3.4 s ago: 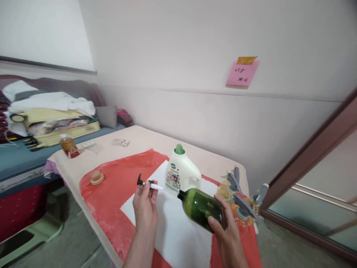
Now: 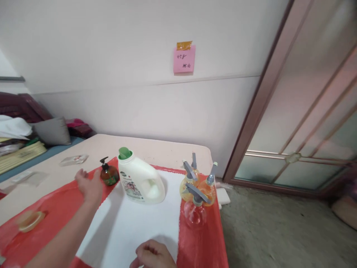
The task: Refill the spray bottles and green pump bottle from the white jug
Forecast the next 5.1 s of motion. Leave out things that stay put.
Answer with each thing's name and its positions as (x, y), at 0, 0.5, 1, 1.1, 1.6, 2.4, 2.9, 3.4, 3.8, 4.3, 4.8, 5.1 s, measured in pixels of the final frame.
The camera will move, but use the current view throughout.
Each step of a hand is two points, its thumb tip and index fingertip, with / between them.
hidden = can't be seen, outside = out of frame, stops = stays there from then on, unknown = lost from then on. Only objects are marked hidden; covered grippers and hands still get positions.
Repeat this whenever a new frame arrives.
pink spray bottle: (195, 214) (195, 214) (168, 218) (155, 218) (149, 238) (145, 235) (147, 236) (147, 236) (152, 229) (160, 177) (150, 151) (141, 141)
grey spray head: (197, 194) (197, 194) (132, 197) (119, 198) (103, 217) (95, 218) (98, 218) (97, 219) (60, 228) (54, 230) (57, 227) (55, 227)
left hand: (101, 170)/(88, 169) (210, 216)/(196, 195) (151, 203)/(151, 198) (135, 206)/(137, 199) (118, 210)/(127, 211) (116, 211)/(120, 210) (117, 213)/(121, 211) (115, 214)/(121, 211) (82, 210)/(88, 212) (61, 214)/(78, 215) (61, 213)/(79, 213) (51, 216)/(77, 214)

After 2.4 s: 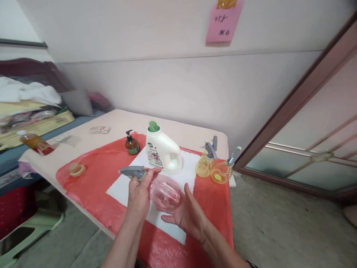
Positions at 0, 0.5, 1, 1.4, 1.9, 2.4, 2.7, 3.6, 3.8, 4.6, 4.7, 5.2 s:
pink spray bottle: (166, 194) (168, 194) (167, 195) (170, 191) (181, 152) (172, 127) (164, 116) (171, 131) (173, 157) (167, 186) (165, 187) (170, 192)
grey spray head: (134, 173) (136, 173) (135, 174) (109, 175) (101, 176) (100, 175) (97, 175) (108, 172) (108, 171) (123, 174) (132, 172) (135, 172)
left hand: (152, 170)/(153, 170) (153, 171)/(154, 171) (152, 171)/(154, 171) (126, 164)/(129, 167) (110, 165)/(121, 168) (110, 164)/(122, 167) (105, 164)/(121, 167) (119, 161)/(130, 166) (117, 161)/(128, 166) (131, 166)/(141, 170) (140, 167)/(150, 171) (147, 169)/(152, 173)
right hand: (184, 183)/(166, 185) (180, 189)/(170, 183) (182, 188)/(174, 181) (181, 193)/(180, 181) (192, 151)/(193, 143) (170, 120)/(177, 111) (155, 111)/(166, 100) (174, 125)/(187, 119) (188, 155)/(189, 152) (182, 188)/(184, 176) (179, 192)/(184, 178) (186, 184)/(179, 187)

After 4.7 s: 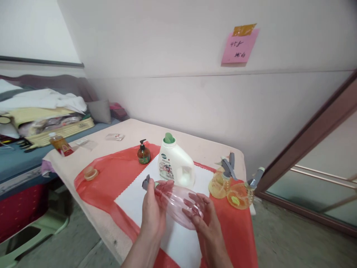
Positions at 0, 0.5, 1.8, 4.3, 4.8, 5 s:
pink spray bottle: (180, 204) (182, 211) (169, 207) (134, 164) stops
grey spray head: (147, 183) (148, 183) (140, 180) (127, 150) stops
yellow ribbed spray bottle: (218, 185) (218, 185) (218, 185) (195, 198) (174, 215) (174, 211)
grey spray head: (228, 168) (228, 168) (228, 168) (174, 175) (149, 183) (142, 184)
left hand: (153, 178)/(163, 183) (161, 181)/(166, 186) (153, 177)/(156, 182) (202, 184)/(191, 178) (167, 183)/(167, 187) (160, 180)/(160, 185)
right hand: (196, 212)/(199, 196) (202, 204)/(193, 206) (190, 205)/(182, 198) (200, 199)/(188, 200) (186, 203)/(168, 214) (180, 221)/(182, 202)

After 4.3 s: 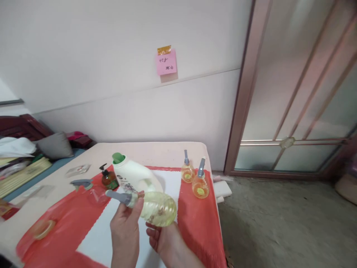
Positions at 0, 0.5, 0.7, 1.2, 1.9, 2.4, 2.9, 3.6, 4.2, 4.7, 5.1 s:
yellow ribbed spray bottle: (158, 208) (134, 237) (130, 234) (128, 233) (131, 234) (147, 224) (145, 180) (128, 147) (119, 143) (141, 161) (150, 211)
grey spray head: (121, 197) (96, 216) (88, 221) (84, 221) (87, 221) (54, 237) (59, 233) (53, 235) (50, 236) (55, 233) (58, 233)
left hand: (143, 196)/(140, 193) (115, 208)/(120, 211) (108, 208)/(113, 212) (103, 208)/(107, 212) (105, 208)/(108, 212) (72, 214)/(83, 217) (74, 212)/(86, 215) (70, 213)/(81, 216) (68, 215)/(78, 218) (72, 213)/(83, 216) (73, 214)/(85, 216)
right hand: (161, 208)/(151, 214) (145, 218)/(130, 239) (130, 243)/(140, 220) (143, 219)/(135, 220) (144, 221)/(135, 221) (154, 214)/(150, 216) (148, 176)/(150, 169) (113, 147)/(126, 133) (102, 143)/(113, 129) (131, 158)/(143, 150) (158, 205)/(157, 199)

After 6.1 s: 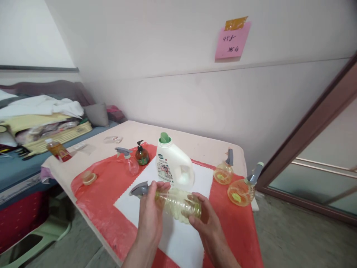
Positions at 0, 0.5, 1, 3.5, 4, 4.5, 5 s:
yellow ribbed spray bottle: (180, 205) (178, 208) (173, 213) (122, 179) stops
grey spray head: (140, 190) (142, 188) (137, 187) (111, 163) stops
yellow ribbed spray bottle: (240, 193) (240, 193) (240, 193) (240, 193) (241, 193) (216, 202) (172, 215)
grey spray head: (255, 173) (255, 173) (255, 173) (255, 173) (255, 173) (194, 177) (150, 186)
left hand: (152, 181)/(161, 184) (156, 182)/(164, 184) (153, 181)/(157, 188) (133, 181)/(120, 176) (270, 197)/(256, 177) (224, 192)/(213, 182) (162, 191)/(161, 183)
right hand: (191, 215)/(195, 195) (189, 217)/(191, 203) (187, 215)/(178, 205) (184, 209)/(181, 206) unknown

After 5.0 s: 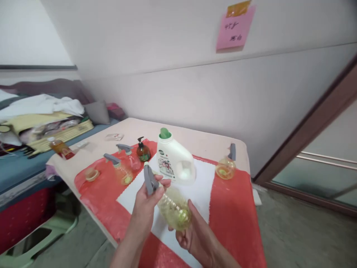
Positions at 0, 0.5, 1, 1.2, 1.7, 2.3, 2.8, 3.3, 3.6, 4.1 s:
yellow ribbed spray bottle: (173, 209) (174, 209) (169, 206) (171, 205) (171, 209) (196, 163) (182, 129) (168, 116) (165, 115) (190, 143)
grey spray head: (150, 181) (150, 174) (142, 174) (142, 174) (136, 175) (124, 175) (123, 174) (121, 174) (119, 174) (123, 174)
left hand: (163, 185)/(161, 178) (156, 178)/(163, 180) (149, 176)/(155, 178) (148, 176)/(154, 178) (140, 175)/(148, 176) (128, 171)/(136, 173) (128, 171)/(136, 173) (126, 170)/(134, 173) (124, 170)/(132, 173) (129, 171)/(136, 173)
right hand: (185, 199)/(170, 209) (184, 200)/(171, 211) (184, 203)/(175, 198) (188, 199)/(174, 199) (184, 202)/(177, 198) (205, 161)/(206, 153) (183, 129)/(187, 115) (161, 115)/(167, 96) (157, 114)/(162, 96) (196, 138)/(202, 139)

